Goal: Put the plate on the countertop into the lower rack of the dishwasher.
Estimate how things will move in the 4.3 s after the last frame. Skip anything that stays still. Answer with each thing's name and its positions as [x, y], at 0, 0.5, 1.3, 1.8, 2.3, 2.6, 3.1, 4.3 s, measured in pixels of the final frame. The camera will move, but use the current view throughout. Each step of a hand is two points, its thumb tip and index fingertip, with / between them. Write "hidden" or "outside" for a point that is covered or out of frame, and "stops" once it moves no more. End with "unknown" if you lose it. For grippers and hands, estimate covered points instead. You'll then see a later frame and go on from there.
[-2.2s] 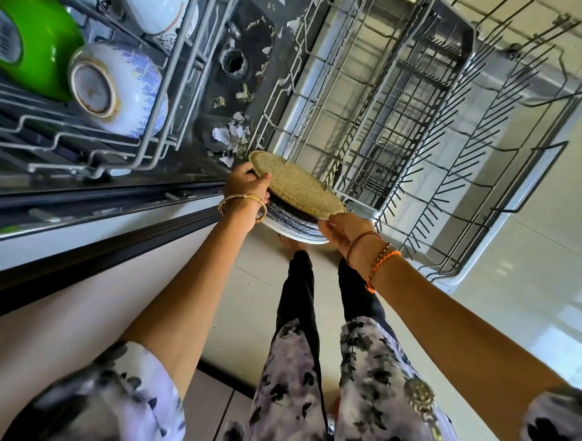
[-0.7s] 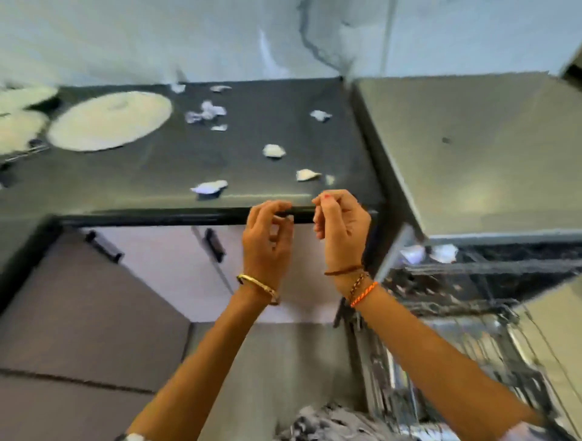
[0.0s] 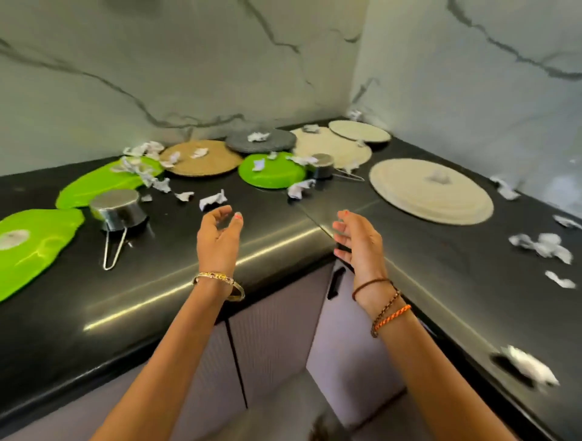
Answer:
tan speckled plate: [202, 158] [202, 158] [200, 146] [201, 137] [235, 103] [260, 87] [309, 93] hidden
gray speckled plate: [261, 141] [261, 141] [256, 130] [257, 120] [282, 97] [317, 71] [389, 84] hidden
left hand: [236, 212]/[231, 207] [198, 170]/[195, 176] [204, 154]/[210, 155] [206, 135]/[209, 135] [220, 102]/[225, 99] [251, 85]/[251, 81] [309, 91]/[304, 82] unknown
right hand: [338, 209]/[333, 214] [285, 156]/[279, 159] [264, 127]/[267, 140] [267, 123]/[265, 123] [300, 88]/[297, 86] [344, 60]/[344, 58] [427, 47]/[424, 52] unknown

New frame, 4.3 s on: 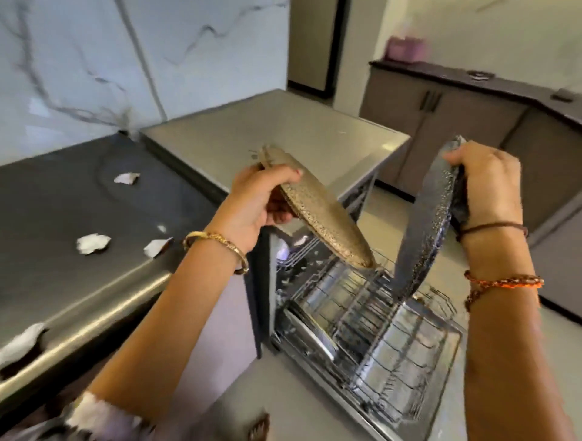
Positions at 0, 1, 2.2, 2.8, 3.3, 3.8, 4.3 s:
tan speckled plate: [320, 209] [365, 251] [341, 281] [342, 281] [341, 274] stops
gray speckled plate: [429, 220] [398, 254] [369, 299] [365, 294] [330, 295] [325, 292] [343, 289]
left hand: [301, 174]/[296, 174] [335, 273]/[340, 272] [322, 310]/[311, 310] [326, 313]/[324, 325] [303, 305]/[302, 297] [300, 297]/[299, 296] [314, 283]/[318, 294]
right hand: [443, 148]/[445, 167] [402, 255]/[403, 258] [369, 304]/[373, 303] [365, 298]/[369, 297] [344, 300]/[339, 297] [337, 300]/[334, 298] [353, 303]/[353, 306]

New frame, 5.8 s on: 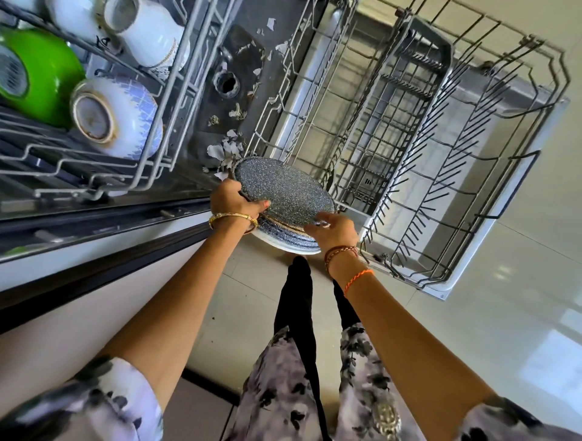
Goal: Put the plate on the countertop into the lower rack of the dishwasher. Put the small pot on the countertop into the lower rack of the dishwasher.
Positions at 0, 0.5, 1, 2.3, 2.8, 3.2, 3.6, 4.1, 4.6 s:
left hand: [272, 204]/[248, 203] [267, 201]/[239, 187] [274, 204]/[266, 189] unknown
right hand: [304, 225]/[316, 214] [310, 222]/[313, 210] [361, 221]/[372, 215] unknown

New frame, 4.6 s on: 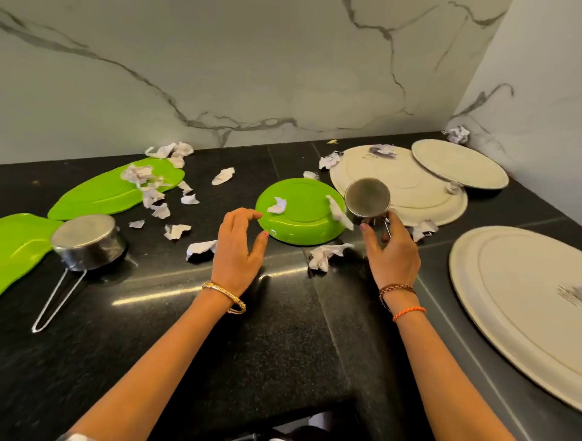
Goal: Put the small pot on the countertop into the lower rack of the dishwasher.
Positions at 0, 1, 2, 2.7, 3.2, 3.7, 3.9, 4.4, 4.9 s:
smaller steel pot: [367, 200] [176, 226] outside hidden hidden hidden hidden hidden hidden
larger steel pot: [88, 242] [91, 244] [563, 351] hidden hidden hidden hidden hidden hidden
left hand: [266, 230]/[261, 214] [96, 276]/[58, 277] [505, 394]/[495, 393] unknown
right hand: [364, 221]/[386, 210] [186, 251]/[196, 240] outside unknown

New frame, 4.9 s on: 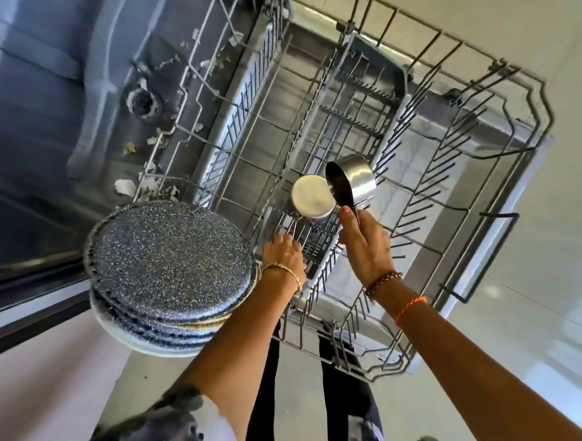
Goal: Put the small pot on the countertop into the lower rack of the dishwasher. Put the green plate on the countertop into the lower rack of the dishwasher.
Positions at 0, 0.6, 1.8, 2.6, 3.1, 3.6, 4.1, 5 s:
smaller steel pot: [351, 181] [354, 141] [331, 140] stops
left hand: [303, 260]/[293, 236] [304, 255]/[293, 250] [289, 234]/[292, 223] unknown
right hand: [339, 202]/[338, 224] [348, 166]/[352, 170] [377, 174]/[355, 161] unknown

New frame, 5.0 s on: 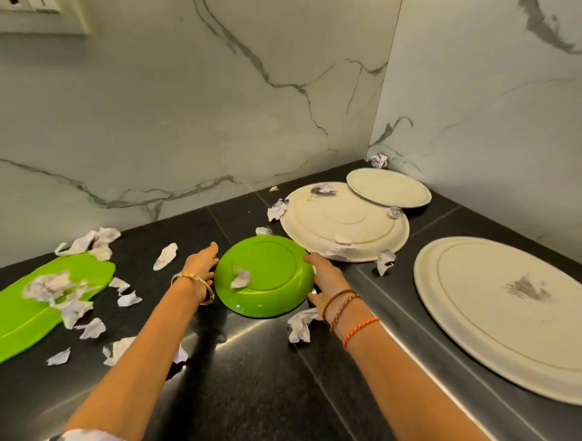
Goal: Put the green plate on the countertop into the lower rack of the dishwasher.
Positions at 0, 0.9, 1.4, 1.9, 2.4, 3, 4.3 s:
round green plate: [264, 275] [440, 245] hidden hidden hidden hidden hidden
left hand: [216, 242]/[217, 252] [368, 185]/[414, 202] unknown
right hand: [299, 259]/[300, 259] [553, 281]/[511, 269] unknown

